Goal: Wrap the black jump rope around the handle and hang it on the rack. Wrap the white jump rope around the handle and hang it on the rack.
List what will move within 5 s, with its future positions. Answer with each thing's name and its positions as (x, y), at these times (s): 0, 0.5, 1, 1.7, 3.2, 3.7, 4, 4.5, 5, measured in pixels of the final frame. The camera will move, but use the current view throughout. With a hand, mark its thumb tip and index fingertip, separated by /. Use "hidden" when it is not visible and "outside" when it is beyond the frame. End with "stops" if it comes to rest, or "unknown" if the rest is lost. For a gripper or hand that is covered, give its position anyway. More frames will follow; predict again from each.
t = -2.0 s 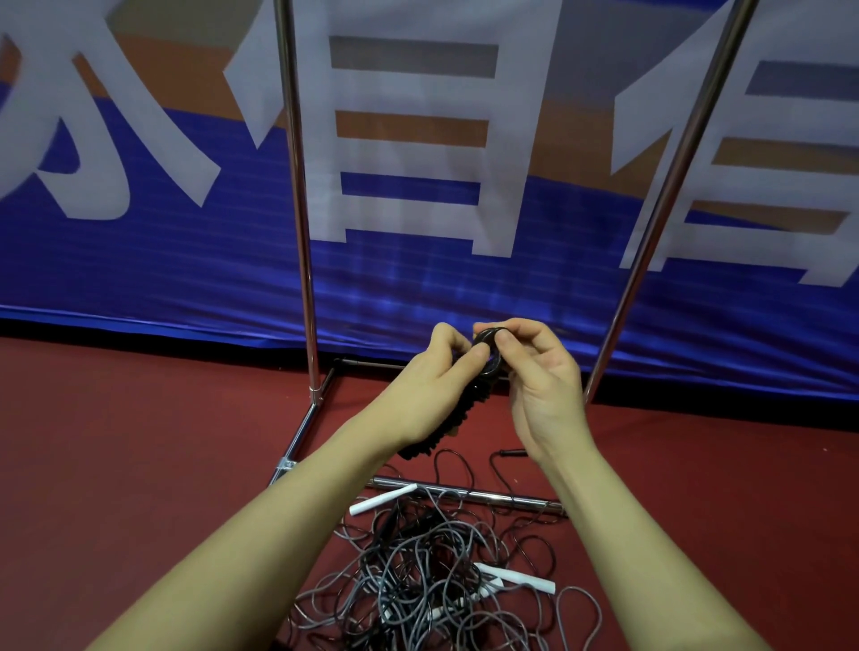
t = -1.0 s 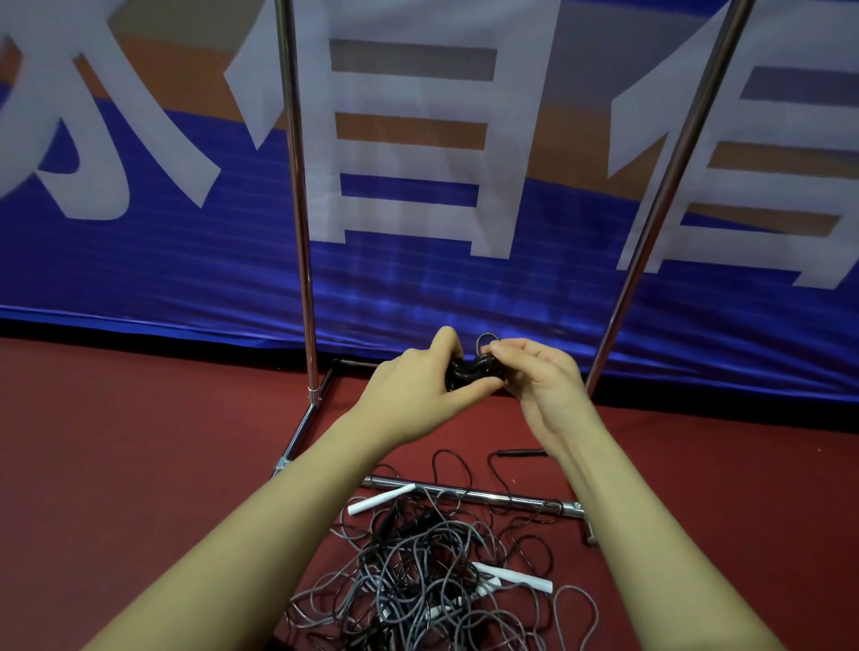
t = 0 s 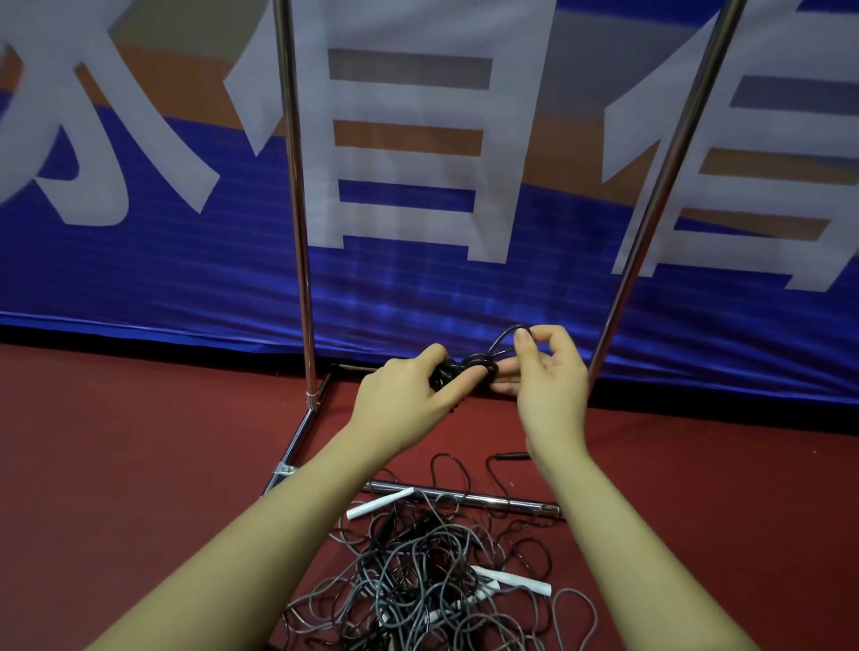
black jump rope: (456, 372) (447, 353) (379, 216) outside outside hidden hidden hidden hidden
white-handled jump rope with gray cord: (380, 503) (380, 503) (380, 503) (380, 503) (380, 503) (380, 503) (380, 503) (380, 503) (447, 456)
left hand: (480, 365)/(438, 377) (457, 336)/(427, 356) (393, 195)/(374, 227) outside (326, 120)/(327, 90) (377, 384)/(378, 379) (403, 456)/(406, 445) (441, 523)/(446, 504) (438, 464)/(435, 471)
right hand: (519, 334)/(518, 341) (518, 298)/(514, 309) (448, 139)/(439, 148) outside (397, 135)/(395, 121) (438, 401)/(436, 391) (452, 473)/(450, 466) (466, 534)/(465, 532) (462, 454)/(458, 452)

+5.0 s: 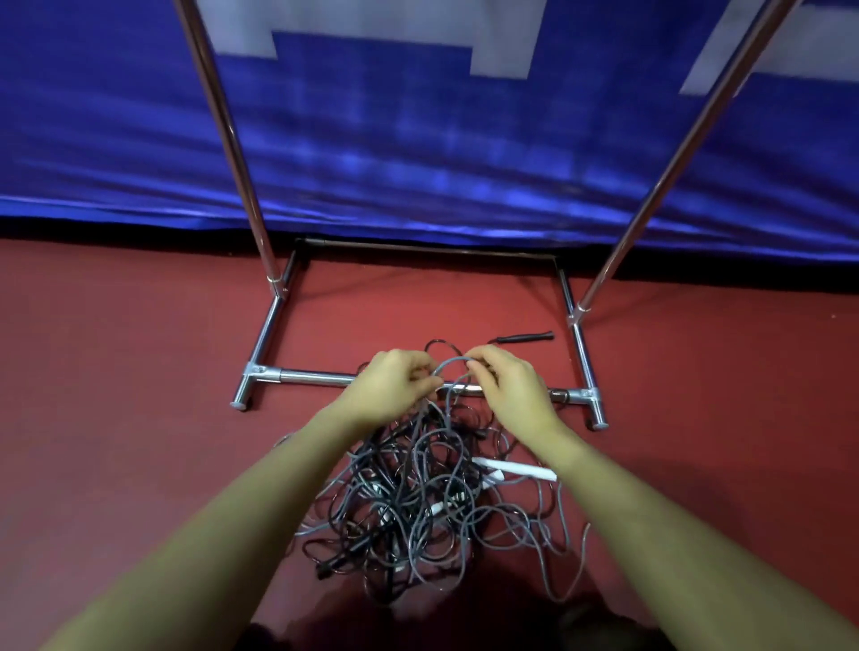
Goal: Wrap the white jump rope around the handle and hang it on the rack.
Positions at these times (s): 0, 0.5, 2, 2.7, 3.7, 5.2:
white-handled jump rope with gray cord: (450, 365) (426, 284) (408, 285) (435, 286) (428, 371) (453, 377)
left hand: (440, 378)/(436, 388) (389, 189)/(397, 202) (370, 203)/(377, 208) (432, 314)/(450, 306) (333, 191)/(361, 218) (343, 215)/(365, 232)
right hand: (469, 362)/(463, 358) (431, 317)/(414, 318) (416, 286)/(383, 292) (495, 203)/(480, 193) (405, 283)/(396, 280) (453, 255)/(438, 256)

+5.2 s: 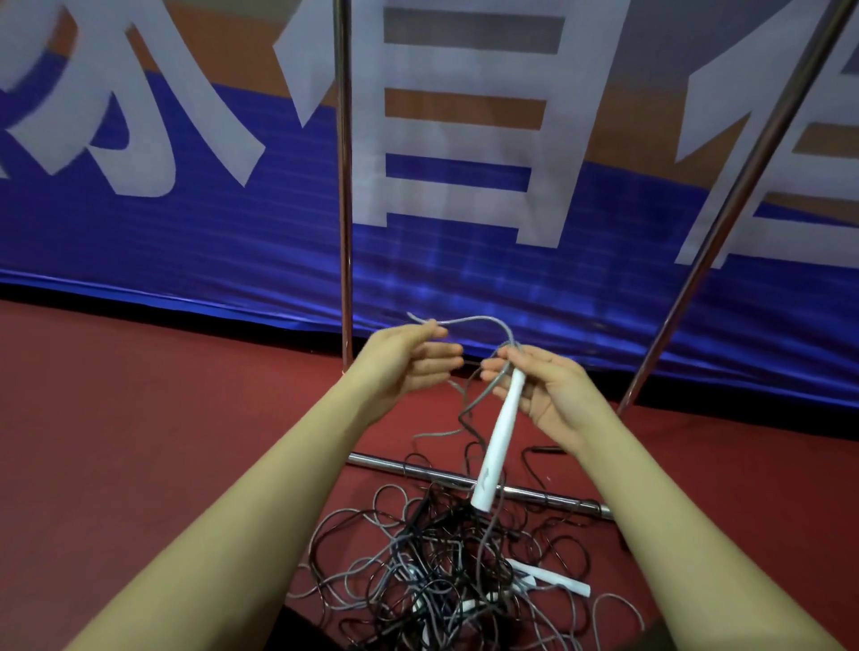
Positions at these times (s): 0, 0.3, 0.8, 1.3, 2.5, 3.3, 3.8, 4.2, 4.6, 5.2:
white-handled jump rope with gray cord: (499, 436) (512, 413) (502, 450) (486, 475) (504, 481) (517, 407) (487, 462) (494, 435) (514, 394) (450, 373)
left hand: (438, 324)/(450, 334) (483, 397)/(494, 393) (430, 310)/(434, 304) (396, 301)/(396, 304) (423, 300)/(421, 302) (495, 389)/(502, 386) (420, 291)/(413, 293) (426, 305)/(441, 319) (520, 391)/(524, 402) (485, 351)/(471, 371)
right hand: (504, 352)/(495, 352) (537, 333)/(528, 327) (478, 391)/(463, 397) (455, 405)/(442, 407) (470, 409)/(459, 414) (550, 330)/(536, 324) (467, 404)/(451, 409) (501, 363)/(486, 360) (546, 325)/(541, 320) (539, 329)/(523, 323)

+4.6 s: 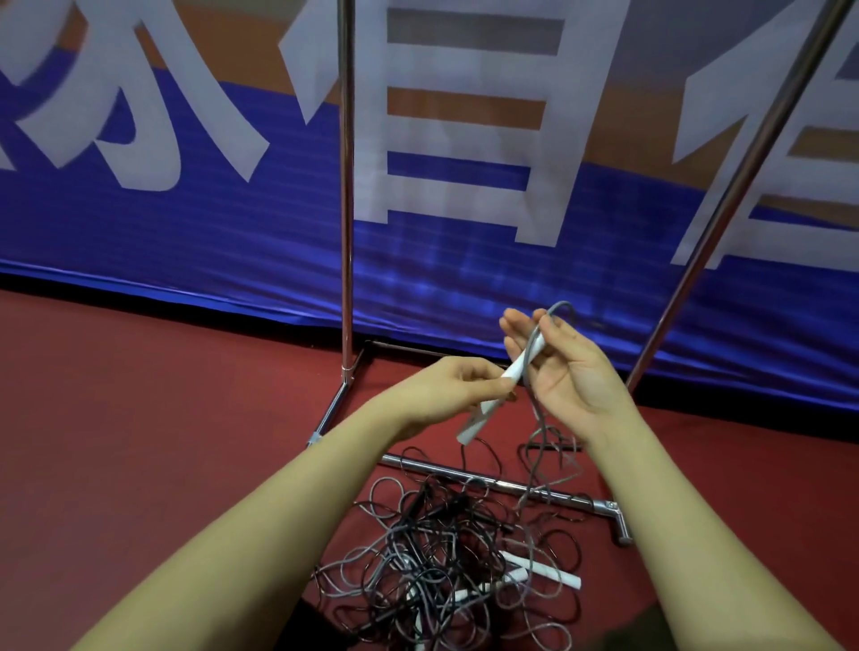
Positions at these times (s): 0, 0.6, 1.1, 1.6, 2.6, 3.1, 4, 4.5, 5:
white-handled jump rope with gray cord: (505, 385) (444, 364) (458, 382) (418, 344) (435, 349) (418, 359) (428, 343) (444, 388) (442, 358)
left hand: (511, 383)/(515, 393) (478, 344)/(464, 363) (499, 366)/(507, 366) (440, 305)/(453, 311) (464, 319)/(471, 312) (443, 330)/(458, 321) (454, 310)/(456, 303) (485, 368)/(499, 361) (479, 329)/(486, 324)
right hand: (537, 319)/(531, 314) (531, 324)/(515, 317) (571, 313)/(559, 310) (486, 378)/(478, 380) (488, 377)/(469, 381) (518, 339)/(520, 330) (485, 377)/(473, 382) (551, 318)/(552, 318) (527, 339)/(507, 345)

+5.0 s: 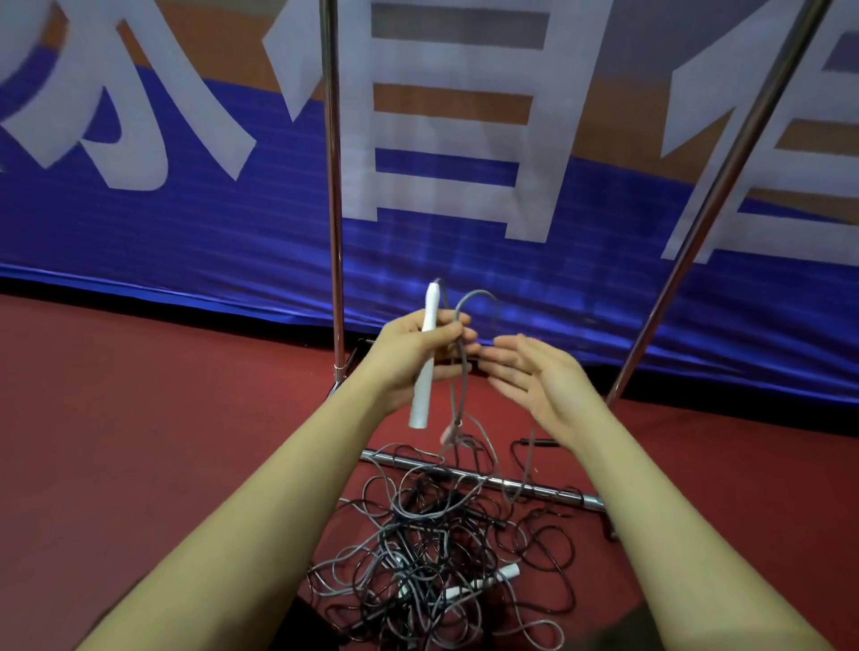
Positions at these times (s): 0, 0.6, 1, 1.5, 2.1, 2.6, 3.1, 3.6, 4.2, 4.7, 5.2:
white-handled jump rope with gray cord: (427, 356) (431, 383) (451, 398) (461, 403) (413, 376) (404, 371) (407, 390) (451, 352) (446, 346) (399, 342) (397, 333)
left hand: (464, 326)/(470, 321) (437, 326)/(448, 328) (469, 361)/(484, 379) (489, 366)/(505, 378) (439, 345)/(445, 360) (449, 339)/(455, 364) (462, 373)/(458, 385) (481, 359)/(442, 374) (466, 350)/(434, 364) (413, 259)/(405, 315) (402, 276)/(409, 295)
right hand: (512, 336)/(493, 342) (482, 345)/(482, 344) (513, 325)/(523, 326) (528, 319)/(542, 318) (513, 322)/(491, 331) (489, 340)/(484, 351) (479, 340)/(468, 343) (483, 332)/(476, 332) (483, 326)/(466, 328) (466, 337)/(448, 357) (442, 343)/(446, 370)

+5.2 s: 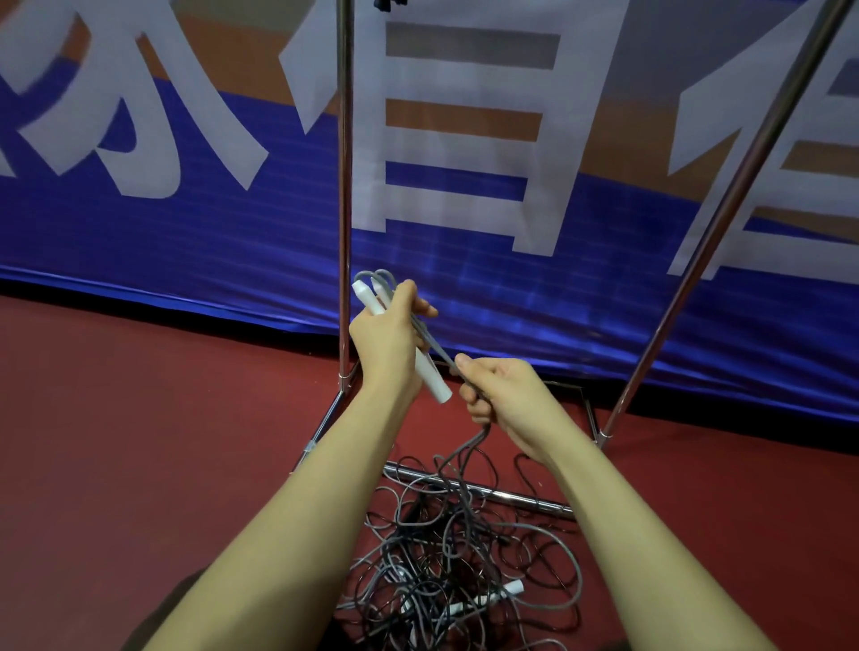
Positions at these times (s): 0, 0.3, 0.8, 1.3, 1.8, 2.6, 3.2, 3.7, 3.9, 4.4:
white-handled jump rope with gray cord: (409, 346) (415, 341) (411, 349) (411, 349) (434, 348) (471, 364) (471, 381) (450, 371) (451, 375) (466, 374)
left hand: (415, 290)/(422, 309) (410, 280)/(413, 309) (395, 277)/(394, 320) (399, 270)/(391, 327) (442, 283)/(424, 331) (438, 285)/(458, 299) (451, 340)/(429, 372) (426, 334)/(401, 365) (424, 335)/(398, 370) (436, 334)/(409, 377)
right hand: (454, 357)/(458, 384) (449, 363)/(451, 382) (454, 360)/(455, 374) (453, 352)/(461, 379) (482, 329)/(448, 372) (531, 338)/(530, 379) (508, 336)/(513, 378) (474, 379)/(473, 361) (484, 385)/(481, 364) (510, 367)/(500, 367)

